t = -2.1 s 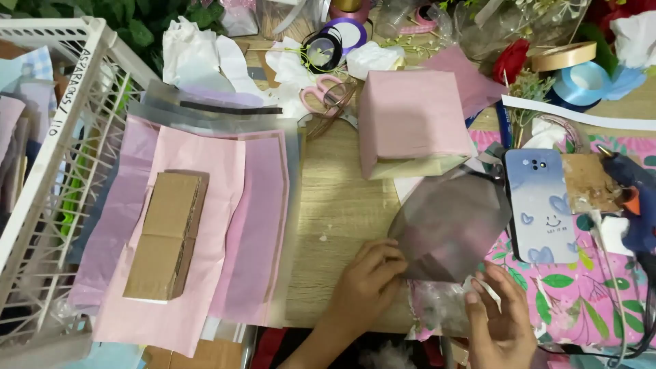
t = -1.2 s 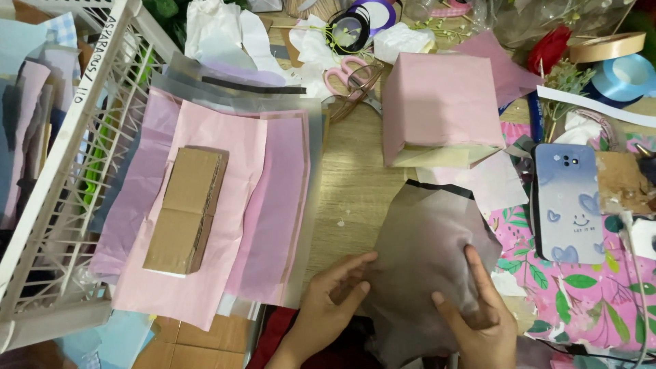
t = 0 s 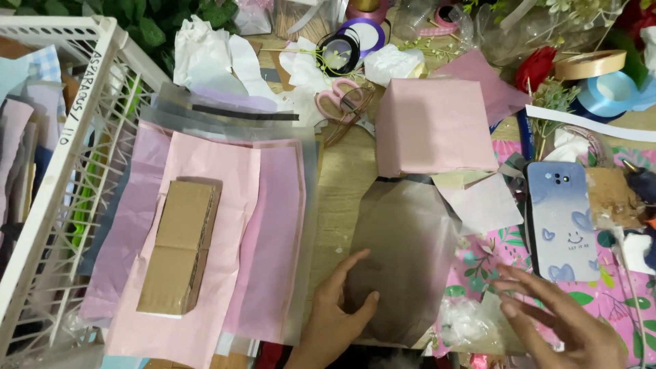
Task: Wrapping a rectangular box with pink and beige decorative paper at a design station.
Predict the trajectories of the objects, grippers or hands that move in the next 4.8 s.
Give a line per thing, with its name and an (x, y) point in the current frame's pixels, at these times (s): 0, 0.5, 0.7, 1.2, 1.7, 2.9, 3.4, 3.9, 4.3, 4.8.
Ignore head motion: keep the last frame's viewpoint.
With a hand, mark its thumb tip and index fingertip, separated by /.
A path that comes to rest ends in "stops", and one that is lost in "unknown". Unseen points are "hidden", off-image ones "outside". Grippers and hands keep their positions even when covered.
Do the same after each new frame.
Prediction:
translucent dark grey wrapping sheet: (402, 261) (394, 251) (404, 255) (392, 241) (371, 215) (388, 199) (383, 199) (358, 193) (359, 130) hidden
pink and beige wrapped box: (436, 128) (436, 128) (433, 133) (445, 104) (466, 75) (465, 83) stops
white paper sheet: (482, 202) (482, 202) (482, 202) (482, 202) (482, 202) (478, 197) (504, 196) (439, 198) (380, 208) (385, 205)
left hand: (376, 294)/(372, 251) (375, 298)/(369, 255) (367, 296)/(374, 264) (374, 293)/(364, 249) (378, 261)/(341, 218) (368, 237)/(337, 184) (369, 226)/(349, 194) (336, 204)/(352, 194) (368, 226)/(315, 190) (379, 224)/(368, 210)
right hand: (510, 317)/(513, 272) (456, 197)/(515, 142) (447, 184)/(495, 136) (463, 158)/(482, 135) (476, 114)/(489, 108) (486, 167)/(482, 149) (535, 162)/(532, 148) (479, 200)/(482, 175) (408, 199)/(410, 165) (423, 190)/(421, 173)

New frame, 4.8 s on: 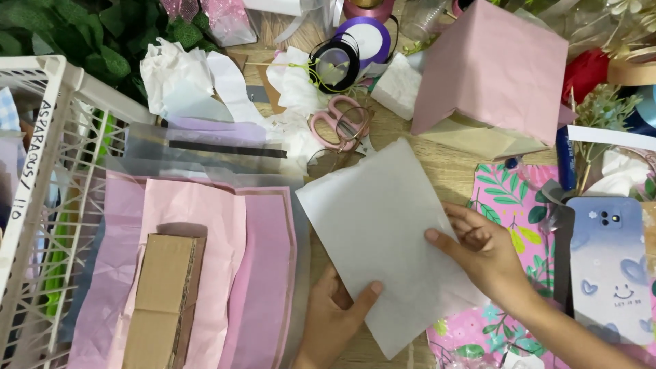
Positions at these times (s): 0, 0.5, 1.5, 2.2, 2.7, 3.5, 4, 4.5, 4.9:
white paper sheet: (387, 246) (401, 227) (386, 214) (416, 245) (404, 257) (392, 259) (390, 261) stops
left hand: (378, 282)/(367, 256) (380, 280)/(375, 251) (373, 281)/(365, 250) (379, 297)/(370, 248) (351, 317)/(340, 256) (422, 360)/(421, 357) (415, 362)/(417, 360) (414, 359)/(423, 357) outside/(425, 357)
right hand: (431, 234)/(431, 209) (440, 225)/(449, 202) (439, 242)/(481, 268) (523, 343)/(518, 308) (466, 368)/(450, 348) (461, 366)/(444, 342) outside/(434, 354) (439, 346)/(437, 330) (457, 305)/(450, 297)

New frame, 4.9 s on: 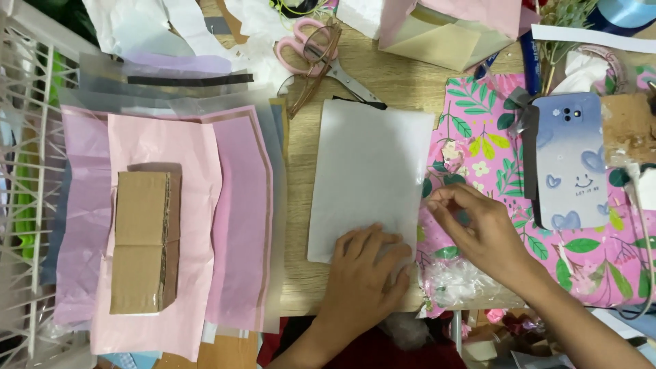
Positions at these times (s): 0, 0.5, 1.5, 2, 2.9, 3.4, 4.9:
white paper sheet: (369, 182) (369, 186) (355, 215) (359, 214) (364, 214) (370, 213) (365, 222)
left hand: (405, 267)/(407, 256) (410, 255)/(417, 225) (404, 230)/(407, 195) (405, 236)/(420, 201) (409, 237)/(419, 202) (413, 239)/(422, 206) (384, 245)/(396, 202)
right hand: (435, 208)/(428, 204) (444, 183)/(438, 185) (440, 143)/(435, 149) (480, 123)/(474, 132) (486, 115)/(468, 143) (571, 81)/(537, 107) (476, 279)/(482, 253)

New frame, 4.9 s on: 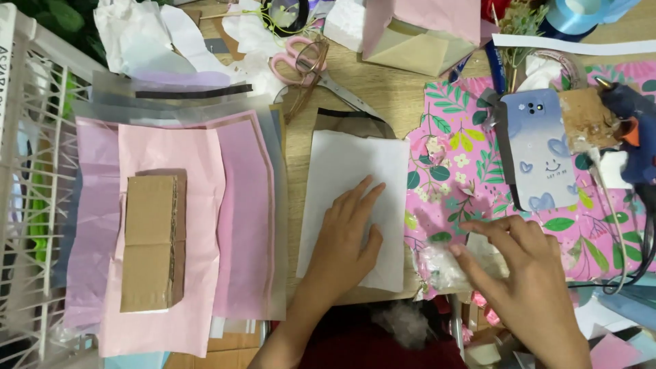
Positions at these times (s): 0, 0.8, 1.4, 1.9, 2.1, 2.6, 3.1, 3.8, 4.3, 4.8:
translucent dark grey wrapping sheet: (352, 124) (358, 131) (332, 166) hidden hidden hidden hidden (145, 350) stops
white paper sheet: (356, 208) (372, 214) (374, 248) (233, 230) (220, 244) (227, 233) (206, 226) (198, 235) (188, 231) (211, 222)
brown cardboard block: (153, 242) (153, 242) (153, 242) (153, 242) (137, 244) (97, 273) (158, 249) (150, 243) (141, 247) (140, 246)
left hand: (374, 229)/(382, 188) (351, 218)/(309, 179) (305, 320)/(283, 242) (103, 317)/(58, 297) (144, 321)/(88, 287) outside/(46, 318) (145, 308)/(115, 277) (151, 307)/(120, 265) (147, 315)/(104, 269) (159, 329)/(105, 267)
right hand: (458, 251)/(462, 227) (394, 253)/(414, 202) (412, 282)/(410, 253) (232, 296)/(240, 236) (212, 294)/(216, 243) (205, 297)/(208, 243) (182, 289)/(175, 253) (190, 301)/(183, 261) (167, 302)/(168, 298) (197, 313)/(200, 297)

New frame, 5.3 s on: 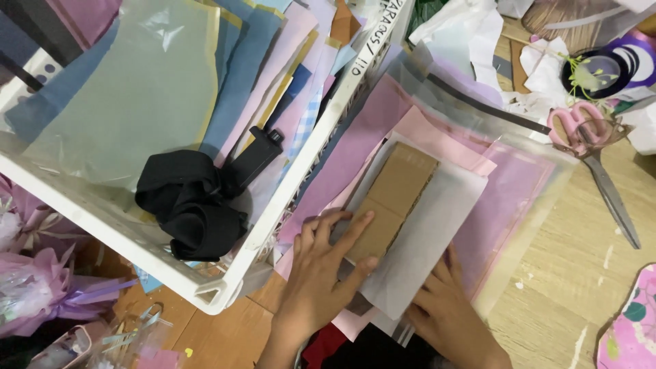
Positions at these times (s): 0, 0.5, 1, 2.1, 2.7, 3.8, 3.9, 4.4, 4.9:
left hand: (374, 259)/(370, 212) (372, 257)/(374, 215) (368, 258)/(389, 231) (614, 335)/(623, 304) outside outside outside outside outside
right hand: (397, 303)/(388, 291) (466, 288)/(463, 278) (400, 295)/(400, 259) outside outside outside outside outside outside

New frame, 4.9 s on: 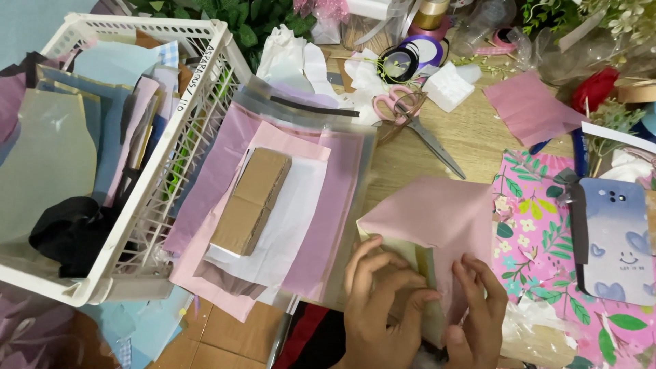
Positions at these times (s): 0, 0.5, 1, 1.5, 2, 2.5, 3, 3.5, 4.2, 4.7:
pink and beige wrapped box: (430, 246) (440, 245) (432, 236) (449, 235) (470, 232) (477, 230) (467, 216) (480, 226) (493, 231) (506, 231)
left hand: (433, 284)/(421, 282) (410, 283)/(430, 299) (421, 280)/(423, 290) (447, 280)/(454, 285) (496, 269)/(493, 275) (509, 262)/(506, 270) (514, 283)/(497, 244) (537, 304)/(539, 282) (535, 304)/(541, 286) (584, 290)/(557, 292)
right hand: (459, 328)/(460, 267) (459, 310)/(471, 270) (482, 307)/(496, 263) (480, 295)/(477, 288) (519, 313)/(510, 310) (533, 328)/(522, 322) (551, 327)/(551, 317) (510, 326)/(508, 325) (538, 334)/(548, 317) (552, 317)/(560, 312)

